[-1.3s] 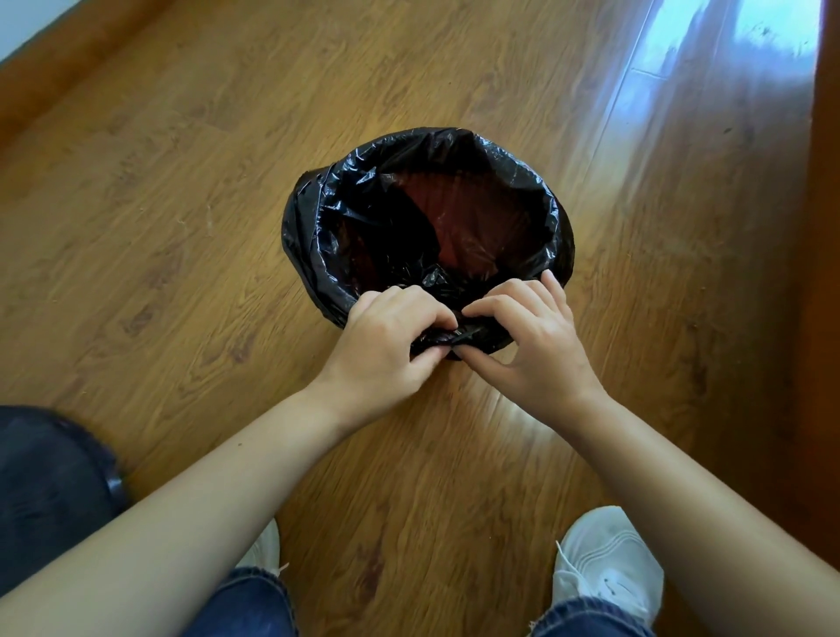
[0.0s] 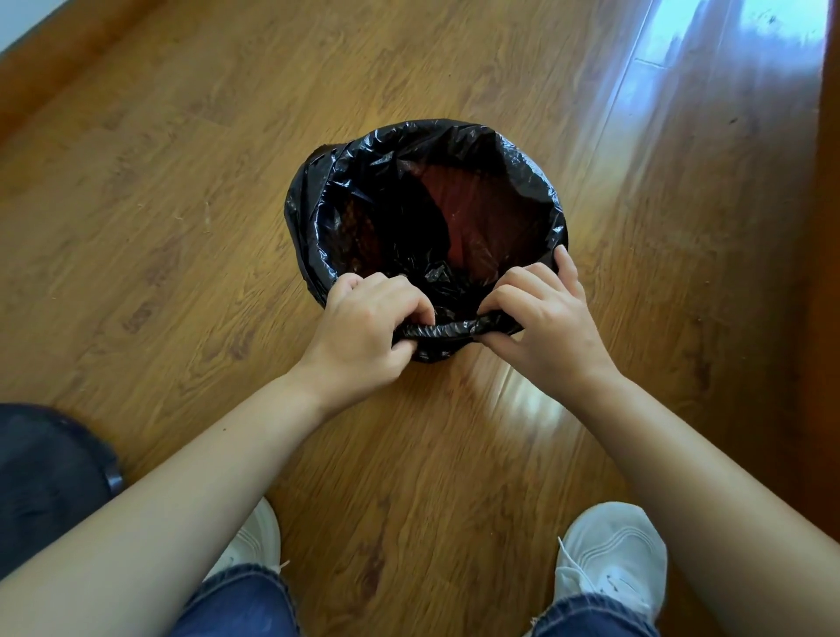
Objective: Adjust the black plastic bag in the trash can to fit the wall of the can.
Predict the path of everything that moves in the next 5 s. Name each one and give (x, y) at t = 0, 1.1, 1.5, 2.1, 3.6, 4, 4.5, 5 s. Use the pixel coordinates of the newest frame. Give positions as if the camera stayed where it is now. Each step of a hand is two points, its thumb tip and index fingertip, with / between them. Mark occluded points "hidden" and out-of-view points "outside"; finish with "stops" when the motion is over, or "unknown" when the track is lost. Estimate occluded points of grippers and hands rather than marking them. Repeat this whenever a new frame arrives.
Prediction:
black plastic bag: (428, 234) (436, 229) (433, 226) (431, 226) (451, 235) (468, 234) stops
red trash can: (437, 239) (442, 237) (439, 235) (435, 234) (448, 241) (462, 239) (464, 241) (470, 239)
left hand: (408, 336)/(429, 324) (415, 336)/(437, 325) (398, 332)/(412, 314) (379, 332)/(410, 324) (382, 335)/(419, 327) (432, 342)/(444, 330) (423, 349)/(433, 329) (417, 331)/(423, 322)
right hand: (479, 327)/(490, 315) (445, 339)/(464, 322) (472, 331)/(487, 321) (477, 338)/(486, 306) (481, 344)/(494, 321) (449, 344)/(472, 336) (472, 345)/(499, 335) (477, 344)/(493, 319)

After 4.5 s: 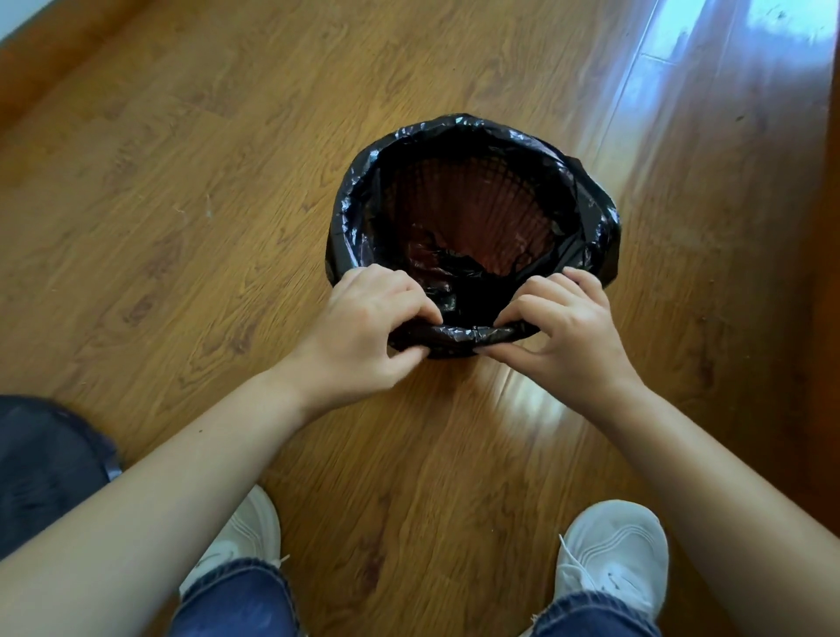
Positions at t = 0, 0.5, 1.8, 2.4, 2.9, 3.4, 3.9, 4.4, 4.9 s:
left hand: (426, 344)/(437, 324) (420, 326)/(427, 316) (455, 333)/(458, 317) (452, 350)/(443, 317) (443, 335)/(441, 324) (463, 334)/(463, 320) (455, 351)/(454, 325) (433, 346)/(435, 329) (456, 341)/(444, 326)
right hand: (476, 340)/(503, 330) (481, 339)/(498, 314) (460, 331)/(481, 318) (484, 336)/(496, 319) (484, 343)/(503, 315) (483, 324)/(493, 321) (490, 326)/(501, 318) (491, 335)/(507, 332) (501, 338)/(516, 319)

